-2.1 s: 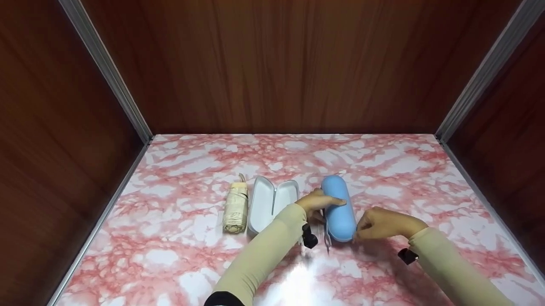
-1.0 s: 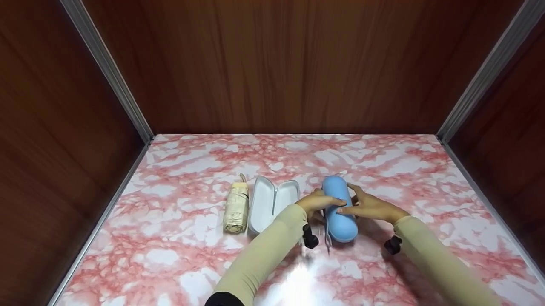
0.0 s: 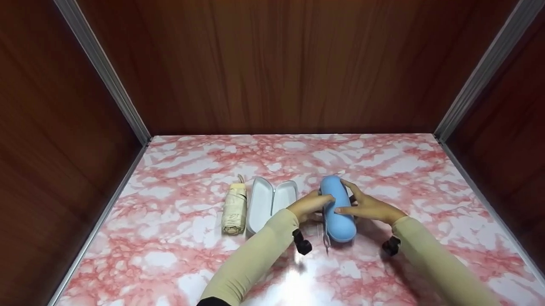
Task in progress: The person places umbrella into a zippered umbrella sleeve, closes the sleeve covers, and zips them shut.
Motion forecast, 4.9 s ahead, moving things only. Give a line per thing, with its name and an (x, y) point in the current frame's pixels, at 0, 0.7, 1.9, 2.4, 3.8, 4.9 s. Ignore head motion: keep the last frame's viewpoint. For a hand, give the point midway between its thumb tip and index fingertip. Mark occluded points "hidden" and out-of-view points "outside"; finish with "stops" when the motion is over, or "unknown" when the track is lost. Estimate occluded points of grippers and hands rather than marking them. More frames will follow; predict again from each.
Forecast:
left hand: (338, 195) (333, 204) (359, 234) (363, 231) (359, 242) (350, 240)

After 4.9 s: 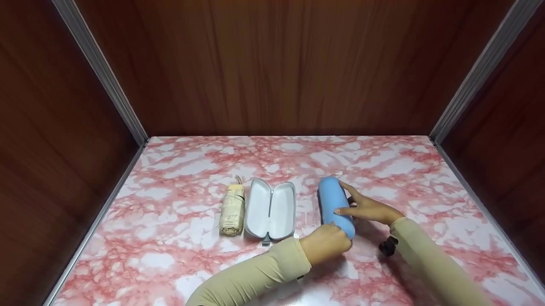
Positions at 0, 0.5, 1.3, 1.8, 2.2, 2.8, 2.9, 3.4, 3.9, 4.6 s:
left hand: (347, 240) (345, 239) (338, 244) (338, 244) (332, 240) (326, 230) (326, 230) (325, 230) (328, 230) (323, 226)

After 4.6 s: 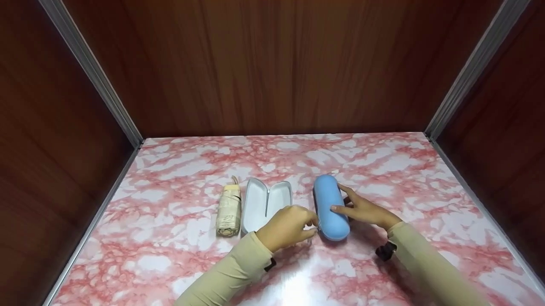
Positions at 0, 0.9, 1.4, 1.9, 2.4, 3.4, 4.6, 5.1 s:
left hand: (320, 225) (288, 206) (264, 197) (253, 196) (252, 197) (247, 203) (243, 197) (235, 201)
right hand: (340, 193) (337, 182) (317, 185) (300, 191) (298, 197) (284, 195) (284, 186) (281, 187)

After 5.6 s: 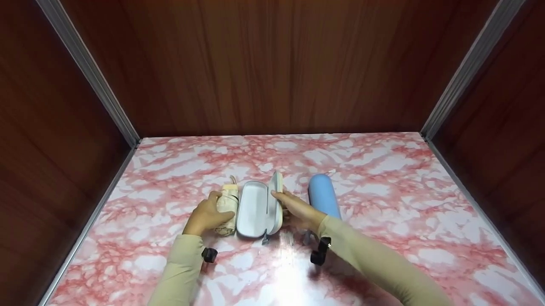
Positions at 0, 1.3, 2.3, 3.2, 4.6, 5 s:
folded beige umbrella: (227, 210) (240, 208) (253, 210) stops
left hand: (231, 200) (243, 198) (259, 202) (258, 198) (259, 186) (257, 187)

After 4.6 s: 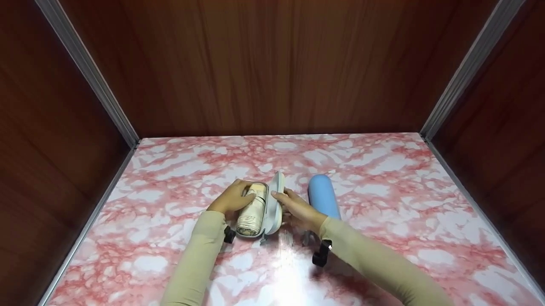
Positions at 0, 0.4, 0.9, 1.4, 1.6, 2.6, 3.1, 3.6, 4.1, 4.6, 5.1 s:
left hand: (259, 186) (256, 188) (251, 192) (249, 191) (248, 192) (247, 192) (250, 199) (250, 198) (254, 199) stops
right hand: (278, 188) (281, 186) (281, 188) (269, 198) (264, 209) (259, 217) (260, 217) (262, 215) (272, 196) (274, 187) (274, 189)

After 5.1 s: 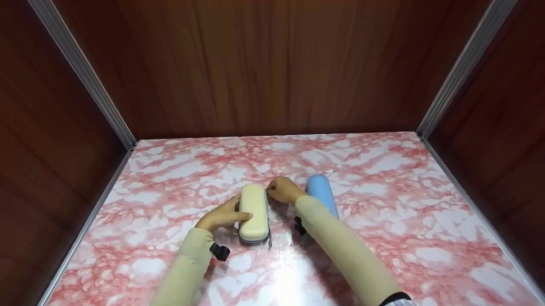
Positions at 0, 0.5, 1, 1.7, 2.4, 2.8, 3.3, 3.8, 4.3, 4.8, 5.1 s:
right hand: (272, 190) (272, 186) (271, 182) (269, 180) (267, 178) (266, 178) (266, 178) (266, 178) (262, 178) stops

